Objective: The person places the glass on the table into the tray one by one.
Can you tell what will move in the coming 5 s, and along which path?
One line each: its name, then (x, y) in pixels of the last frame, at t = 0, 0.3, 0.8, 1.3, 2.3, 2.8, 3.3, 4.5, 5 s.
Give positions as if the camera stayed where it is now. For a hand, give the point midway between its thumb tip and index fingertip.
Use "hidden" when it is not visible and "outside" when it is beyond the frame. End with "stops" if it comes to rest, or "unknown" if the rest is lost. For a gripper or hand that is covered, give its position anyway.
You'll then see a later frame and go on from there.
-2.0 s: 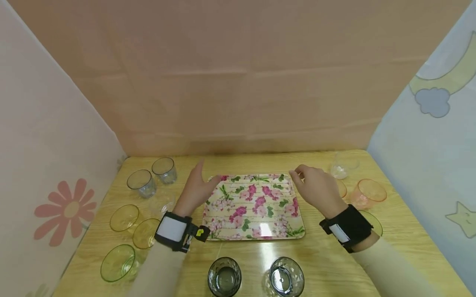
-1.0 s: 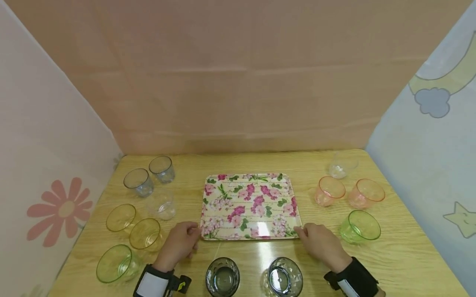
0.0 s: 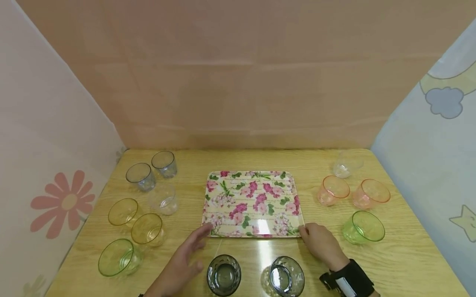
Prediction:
dark gray glass: (224, 276) (224, 276) (224, 273) (218, 260) (218, 208) (219, 197) (219, 185) (216, 172) (216, 172)
left hand: (213, 240) (223, 263) (230, 274) (225, 262) (224, 210) (224, 199) (223, 187) (220, 174) (217, 171)

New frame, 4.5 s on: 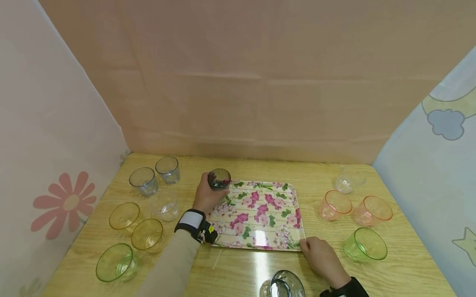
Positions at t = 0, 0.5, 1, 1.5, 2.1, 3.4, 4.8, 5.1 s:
dark gray glass: (286, 285) (286, 285) (286, 285) (286, 285) (286, 285) (279, 280) (217, 211) (216, 209)
left hand: (222, 182) (220, 179) (208, 183) (253, 229) (287, 278) (288, 281) (221, 213) (220, 211)

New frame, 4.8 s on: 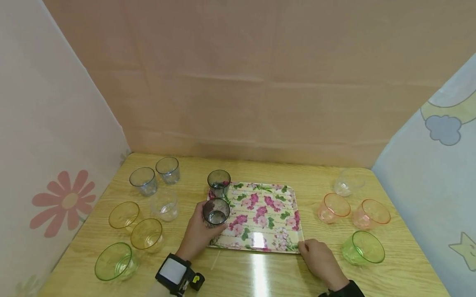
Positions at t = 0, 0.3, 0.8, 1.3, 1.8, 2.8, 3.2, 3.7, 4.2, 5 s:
left hand: (221, 214) (220, 212) (219, 209) (219, 207) (218, 206) (220, 206) (219, 204) (202, 198) (166, 217) (90, 265)

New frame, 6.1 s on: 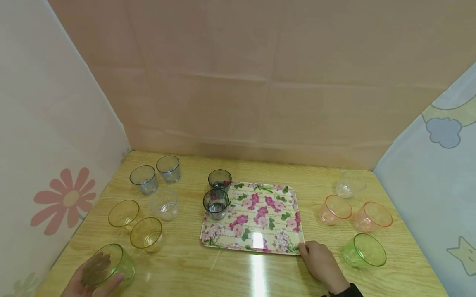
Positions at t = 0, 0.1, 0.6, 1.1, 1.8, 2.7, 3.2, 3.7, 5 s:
green glass: (109, 266) (103, 266) (144, 262) (189, 243) (207, 231) (211, 228) stops
left hand: (113, 264) (106, 268) (149, 266) (197, 245) (214, 233) (216, 230) (217, 229) (211, 227) (204, 222)

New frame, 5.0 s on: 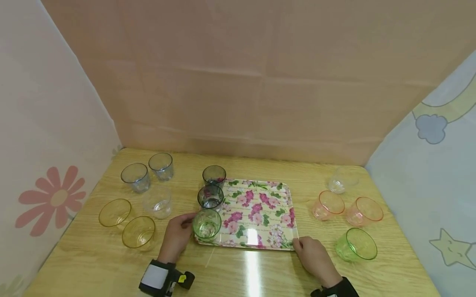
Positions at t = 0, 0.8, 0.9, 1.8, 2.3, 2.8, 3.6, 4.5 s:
green glass: (357, 245) (357, 245) (357, 245) (357, 245) (355, 243) (355, 243) (320, 216) (257, 188)
right hand: (302, 250) (316, 245) (330, 242) (372, 246) (366, 244) (364, 244) (324, 216) (260, 188)

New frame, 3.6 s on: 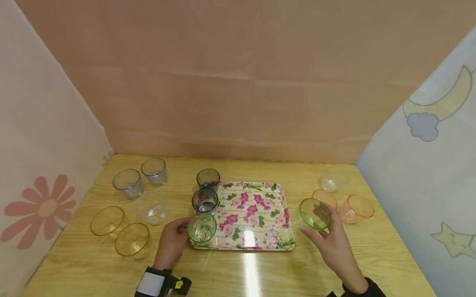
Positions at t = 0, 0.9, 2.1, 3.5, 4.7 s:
green glass: (314, 215) (252, 190) (233, 184) stops
right hand: (317, 215) (255, 190) (236, 184) (234, 183) (289, 185)

